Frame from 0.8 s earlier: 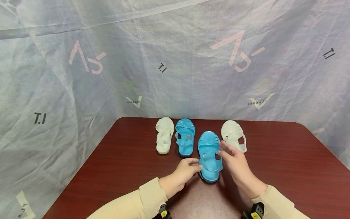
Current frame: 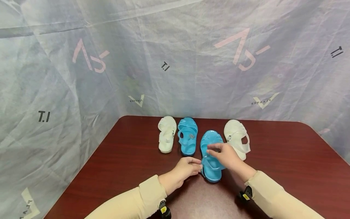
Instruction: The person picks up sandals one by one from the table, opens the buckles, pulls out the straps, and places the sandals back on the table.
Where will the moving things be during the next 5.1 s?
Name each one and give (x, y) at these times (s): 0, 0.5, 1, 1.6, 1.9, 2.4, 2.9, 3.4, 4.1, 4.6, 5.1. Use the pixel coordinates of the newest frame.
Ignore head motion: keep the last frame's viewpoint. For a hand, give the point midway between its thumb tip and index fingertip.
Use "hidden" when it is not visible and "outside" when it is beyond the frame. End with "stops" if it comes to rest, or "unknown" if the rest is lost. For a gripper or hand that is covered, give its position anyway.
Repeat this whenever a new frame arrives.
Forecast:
left hand: (203, 166) (203, 163) (203, 163) (204, 162) (203, 160) (203, 159) (206, 158) (203, 161) (204, 161) (204, 159) (203, 163)
right hand: (207, 150) (207, 157) stops

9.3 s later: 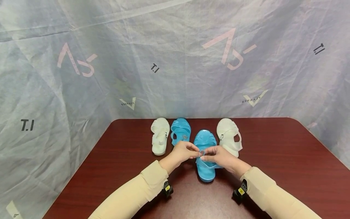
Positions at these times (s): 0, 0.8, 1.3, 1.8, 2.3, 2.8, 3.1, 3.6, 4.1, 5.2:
left hand: (201, 154) (203, 151) (202, 150) (202, 149) (200, 144) (199, 153) (201, 156) stops

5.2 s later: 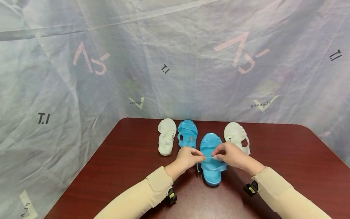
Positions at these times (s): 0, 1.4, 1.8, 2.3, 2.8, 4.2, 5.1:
left hand: (205, 159) (206, 158) (206, 158) (205, 158) (207, 158) (203, 158) (203, 166)
right hand: (214, 158) (211, 158) (210, 161) (210, 162) (208, 159) (220, 161) (226, 160)

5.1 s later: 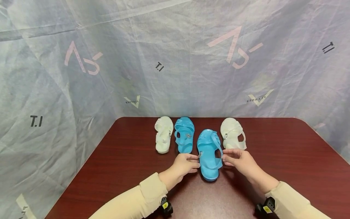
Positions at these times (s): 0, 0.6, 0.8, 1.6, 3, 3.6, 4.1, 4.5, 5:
blue sandal: (209, 155) (210, 155) (210, 155) (209, 152) (208, 148) (209, 147) (208, 147) (209, 145) (209, 143)
left hand: (200, 163) (201, 169) (202, 170) (203, 166) (203, 162) (203, 161) (203, 160) (202, 160) (201, 158)
right hand: (223, 156) (218, 163) (217, 163) (217, 159) (217, 154) (217, 152) (217, 152) (218, 151) (217, 148)

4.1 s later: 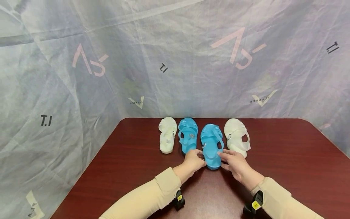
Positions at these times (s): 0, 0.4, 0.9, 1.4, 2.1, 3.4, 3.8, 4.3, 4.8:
blue sandal: (212, 147) (212, 145) (213, 143) (212, 143) (212, 141) (212, 138) stops
left hand: (206, 160) (205, 160) (205, 157) (205, 155) (205, 156) (206, 150) (209, 140) (222, 133) (233, 135)
right hand: (221, 152) (221, 151) (221, 148) (221, 149) (221, 147) (220, 143) (222, 141) (229, 132) (241, 125)

